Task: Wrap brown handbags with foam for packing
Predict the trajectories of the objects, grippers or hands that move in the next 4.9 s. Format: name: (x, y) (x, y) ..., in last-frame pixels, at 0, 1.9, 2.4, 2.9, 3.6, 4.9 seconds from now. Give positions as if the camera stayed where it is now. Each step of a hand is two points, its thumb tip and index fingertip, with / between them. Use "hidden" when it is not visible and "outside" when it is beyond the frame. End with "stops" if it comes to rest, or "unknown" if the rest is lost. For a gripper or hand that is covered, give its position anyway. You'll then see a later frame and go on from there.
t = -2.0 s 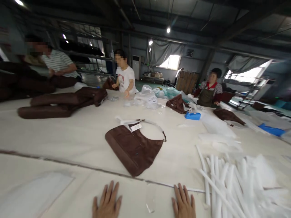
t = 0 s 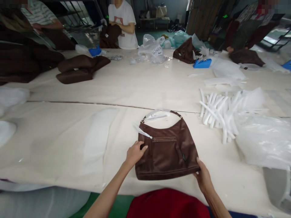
brown handbag: (166, 151) hidden hidden (157, 152) (155, 151) (165, 135)

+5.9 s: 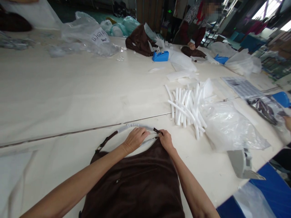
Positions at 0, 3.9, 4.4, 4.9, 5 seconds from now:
brown handbag: (134, 185) (134, 171) stops
right hand: (160, 134)/(157, 132) outside/(158, 209) (206, 217)/(206, 202) outside outside

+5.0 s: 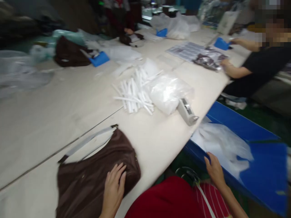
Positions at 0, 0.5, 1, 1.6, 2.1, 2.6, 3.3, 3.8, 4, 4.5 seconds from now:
brown handbag: (95, 179) (99, 183) (98, 196) (96, 200) (90, 206) (101, 173) (101, 171) (101, 174) (98, 177) (103, 182)
small white foam sheet: hidden hidden hidden hidden hidden hidden (171, 105) (173, 107) (179, 111) (146, 140)
left hand: (123, 177)/(126, 168) (125, 182)/(129, 178) (111, 148)/(114, 148) (117, 138)/(118, 140) (112, 148)/(113, 148) (133, 140)/(134, 141) (135, 140)/(134, 141) (134, 140)/(134, 142) (134, 140)/(134, 142) (133, 143)/(136, 143)
right hand: (203, 157)/(203, 152) (149, 155)/(150, 151) (130, 175)/(137, 174) (135, 166)/(139, 171) (119, 150)/(119, 153) (152, 143)/(150, 141) (170, 107)/(173, 108) (178, 106)/(180, 108) (186, 109)/(188, 110) (142, 133)/(143, 133)

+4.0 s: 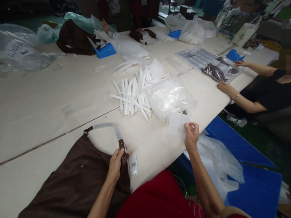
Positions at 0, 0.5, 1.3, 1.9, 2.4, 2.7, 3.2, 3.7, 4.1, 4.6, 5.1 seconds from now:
brown handbag: (80, 182) (79, 191) (80, 187) (80, 188) (82, 181) (81, 183) (80, 184) (78, 181) (78, 181) (77, 184) (72, 190)
small white foam sheet: (178, 125) (138, 149) (139, 137) (128, 147) (126, 145) (125, 145) (121, 147) (118, 152) (121, 150) stops
left hand: (125, 148)/(126, 148) (123, 152)/(127, 151) (125, 152)/(128, 151) (129, 150)/(121, 147) (125, 145)/(125, 143) (125, 144)/(122, 145) (124, 146)/(121, 146) (117, 150)/(119, 150) (119, 148)/(128, 147) (123, 145)/(126, 149) (123, 145)/(127, 149)
right hand: (186, 125)/(188, 125) (136, 141)/(137, 141) (138, 138)/(140, 136) (128, 142)/(129, 144) (126, 146)/(128, 143) (128, 146)/(129, 145) (124, 146)/(126, 147) (122, 148)/(125, 152) (122, 149)/(124, 151) (124, 151)/(126, 153) unknown

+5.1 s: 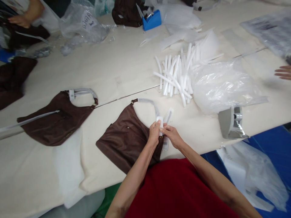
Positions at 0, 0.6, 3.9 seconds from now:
brown handbag: (126, 139) (127, 137) (135, 113)
left hand: (162, 120)/(162, 124) (164, 127)/(163, 127) (164, 125)/(163, 128)

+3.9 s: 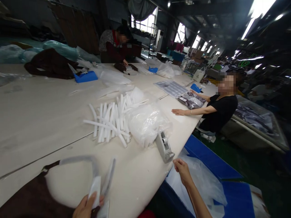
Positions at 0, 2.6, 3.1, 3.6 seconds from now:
brown handbag: (32, 203) outside outside outside
small white foam sheet: (95, 191) hidden (93, 206) (99, 198)
left hand: (99, 191)/(100, 196) (35, 195)/(36, 187) (89, 206)/(98, 193) (96, 203)/(97, 190)

